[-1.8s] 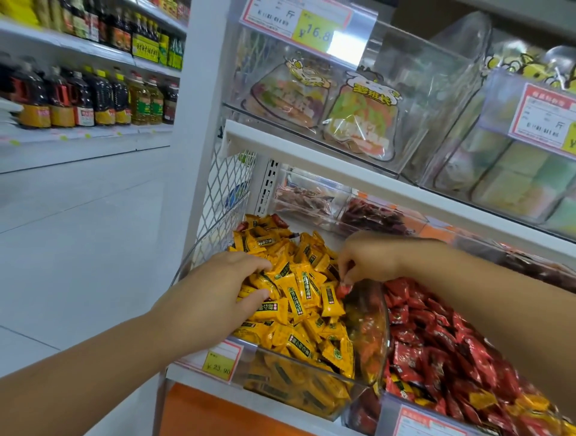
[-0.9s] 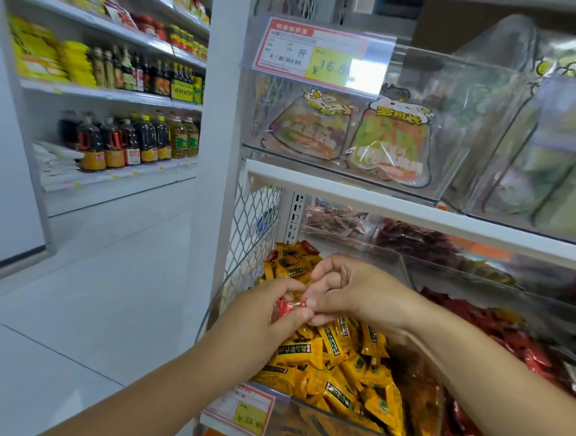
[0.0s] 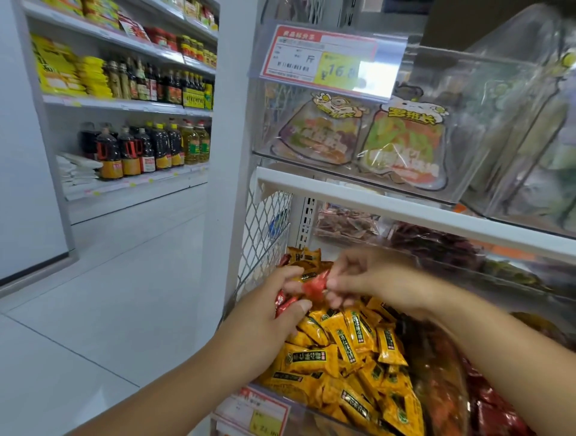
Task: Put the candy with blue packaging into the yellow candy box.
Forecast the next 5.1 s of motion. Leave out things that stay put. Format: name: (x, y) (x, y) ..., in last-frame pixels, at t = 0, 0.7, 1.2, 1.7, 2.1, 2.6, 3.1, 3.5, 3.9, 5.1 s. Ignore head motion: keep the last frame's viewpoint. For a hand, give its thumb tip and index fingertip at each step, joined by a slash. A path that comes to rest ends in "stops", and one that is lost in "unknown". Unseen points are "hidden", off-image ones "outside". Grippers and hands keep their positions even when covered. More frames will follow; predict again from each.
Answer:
red wrapped candy: (286, 306) (279, 305) (286, 313) (295, 315) (310, 320) (328, 329) hidden hidden hidden hidden
red wrapped candy: (315, 284) (293, 290) (300, 300) hidden hidden hidden hidden hidden hidden hidden
red wrapped candy: (284, 260) (287, 263) (312, 296) (356, 353) (356, 353) (350, 334) (302, 293) (386, 283) hidden hidden
red wrapped candy: hidden hidden hidden hidden hidden (369, 278) (358, 277) (472, 282) hidden hidden
left hand: (310, 297)/(315, 271) (302, 292)/(303, 280) (334, 317)/(322, 288) (321, 321)/(316, 319) (344, 340)/(331, 327) (366, 349)/(359, 337) (318, 294)/(311, 305) (404, 284)/(406, 285) (547, 343)/(530, 299) (318, 309)/(328, 276)
right hand: (327, 284)/(328, 284) (281, 273)/(281, 269) (314, 314)/(321, 324) (339, 275)/(332, 268) (364, 263)/(371, 258) (379, 268)/(370, 269) (357, 276)/(354, 273) (460, 278)/(460, 280) (555, 319)/(546, 304) (349, 273)/(341, 269)

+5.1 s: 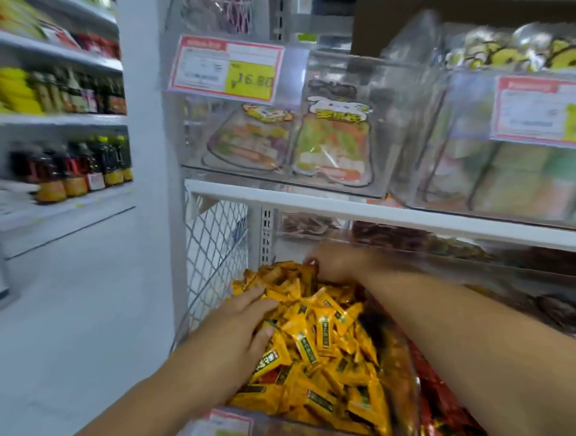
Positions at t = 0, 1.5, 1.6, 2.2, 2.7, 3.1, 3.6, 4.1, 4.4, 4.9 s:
red wrapped candy: hidden (259, 290) (259, 292) (272, 296) (269, 297) (255, 288) (188, 316) (176, 341) (183, 342) (178, 329)
red wrapped candy: hidden (324, 293) (326, 281) (359, 293) (328, 292) (295, 291) (213, 306) (203, 331) (210, 334) (205, 314)
red wrapped candy: hidden hidden hidden hidden hidden hidden (268, 379) (255, 380) (268, 344) (217, 350)
left hand: (276, 314)/(284, 279) (271, 291)/(276, 264) (273, 292)/(282, 269) (289, 300)/(290, 305) (285, 298)/(285, 306) (277, 279)/(292, 268) (217, 316)/(228, 311) (206, 342)/(219, 336) (222, 345)/(223, 336) (217, 330)/(217, 321)
right hand: (310, 271)/(302, 269) (325, 294)/(312, 284) (326, 286)/(313, 270) (364, 283)/(353, 287) (356, 293)/(340, 280) (301, 287)/(302, 267) (259, 390)/(231, 383) (251, 384)/(247, 366) (264, 331)/(261, 337) (249, 314)/(239, 309)

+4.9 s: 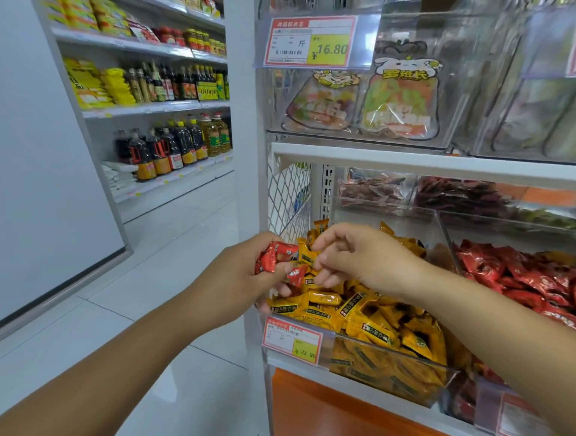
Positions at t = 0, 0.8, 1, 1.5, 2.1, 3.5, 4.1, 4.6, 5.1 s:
red wrapped candy: (266, 260) (267, 267) (278, 264) (274, 264) (268, 268) (255, 289) (260, 290) (251, 285) (250, 289)
red wrapped candy: (285, 251) (287, 260) (297, 256) (293, 258) hidden hidden hidden hidden hidden
red wrapped candy: (296, 276) (295, 290) (305, 289) (302, 288) hidden hidden hidden hidden hidden
red wrapped candy: hidden (318, 304) (318, 304) (322, 269) (293, 268) (276, 292) (283, 292) (271, 286) (271, 289)
blue and white wrapped candy: hidden hidden hidden hidden hidden (326, 234) (319, 245) (314, 252) (299, 251)
blue and white wrapped candy: hidden hidden hidden hidden hidden (300, 262) (300, 262) (315, 257) (330, 252)
left hand: (295, 263)/(295, 256) (294, 272)/(296, 267) (305, 269)/(307, 265) (303, 269)/(303, 263) (293, 272)/(299, 267) (283, 295)/(289, 292) (289, 297)/(298, 292) (281, 291)/(287, 288) (277, 295)/(285, 290)
right hand: (319, 257)/(310, 253) (337, 282)/(328, 280) (344, 276)/(329, 275) (322, 263)/(314, 258) (337, 241)/(325, 243) (312, 250)/(309, 252) (306, 238)/(315, 252) (303, 263)/(309, 266) (293, 257)/(300, 248)

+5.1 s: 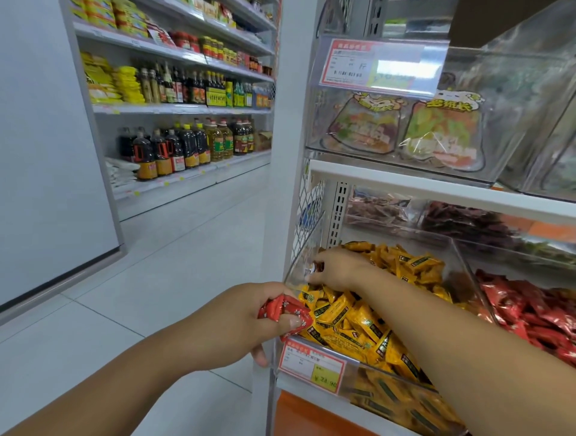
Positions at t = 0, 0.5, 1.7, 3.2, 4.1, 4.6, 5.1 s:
red wrapped candy: (273, 308) (304, 297) hidden hidden hidden hidden hidden
red wrapped candy: (298, 311) (327, 298) hidden hidden hidden hidden hidden
blue and white wrapped candy: (311, 268) (387, 260) hidden hidden hidden hidden hidden
blue and white wrapped candy: (389, 284) (405, 280) hidden hidden hidden hidden hidden
red wrapped candy: hidden hidden hidden (347, 293) (325, 330) (314, 329) (310, 327)
left hand: (302, 317)/(310, 312) (335, 305)/(340, 303) outside (339, 358)/(343, 352) (340, 340)/(338, 325) (325, 343)/(325, 323) (323, 342)/(330, 321)
right hand: (306, 274)/(312, 265) (362, 265)/(377, 267) outside (346, 289)/(335, 282) (361, 278)/(347, 271) (314, 305)/(310, 295) (342, 283)/(336, 285)

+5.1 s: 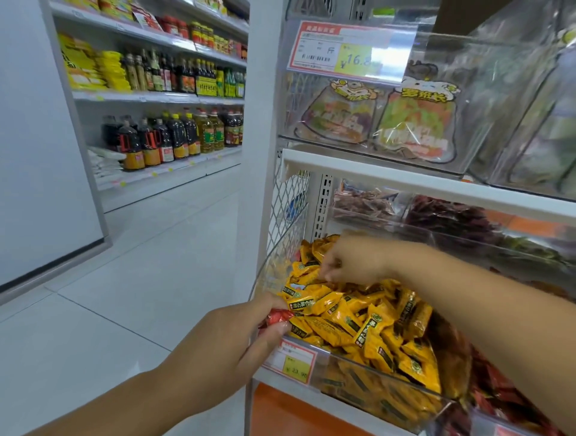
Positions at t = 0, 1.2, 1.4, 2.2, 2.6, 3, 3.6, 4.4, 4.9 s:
red wrapped candy: (278, 317) (312, 309) (298, 294) (298, 289) (300, 281) (457, 260) hidden hidden hidden
red wrapped candy: hidden hidden hidden (298, 254) (344, 258) (497, 278) hidden hidden hidden
left hand: (288, 333)/(300, 312) (324, 315)/(332, 308) (309, 299)/(317, 298) (306, 291)/(313, 287) (310, 288)/(306, 281) (466, 271)/(455, 261) (482, 277)/(482, 262) (327, 342)/(336, 333) (267, 342)/(280, 326)
right hand: (321, 275)/(316, 277) (365, 262)/(347, 267) (328, 234)/(299, 235) (291, 267)/(296, 258) (335, 264)/(329, 259) (492, 272)/(484, 267) outside (377, 311)/(357, 307) (310, 300)/(293, 277)

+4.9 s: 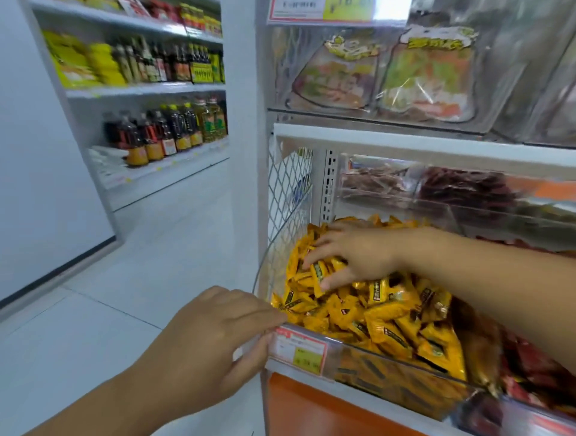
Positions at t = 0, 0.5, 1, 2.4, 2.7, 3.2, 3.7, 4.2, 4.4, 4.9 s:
left hand: (272, 336)/(287, 317) (267, 332)/(285, 321) (252, 337)/(278, 323) (294, 333)/(296, 315) (298, 330)/(298, 312) (330, 352)/(331, 336) (341, 345)/(342, 341) (345, 346)/(345, 339) (346, 352)/(350, 337) (358, 347)/(356, 314)
right hand: (318, 287)/(300, 264) (305, 343)/(262, 316) (328, 277)/(327, 259) (325, 302)/(299, 296) (328, 278)/(312, 252) (403, 356)/(332, 311) (338, 258)/(322, 248) (394, 300)/(358, 251) (351, 274)/(339, 221) (409, 262)/(407, 254)

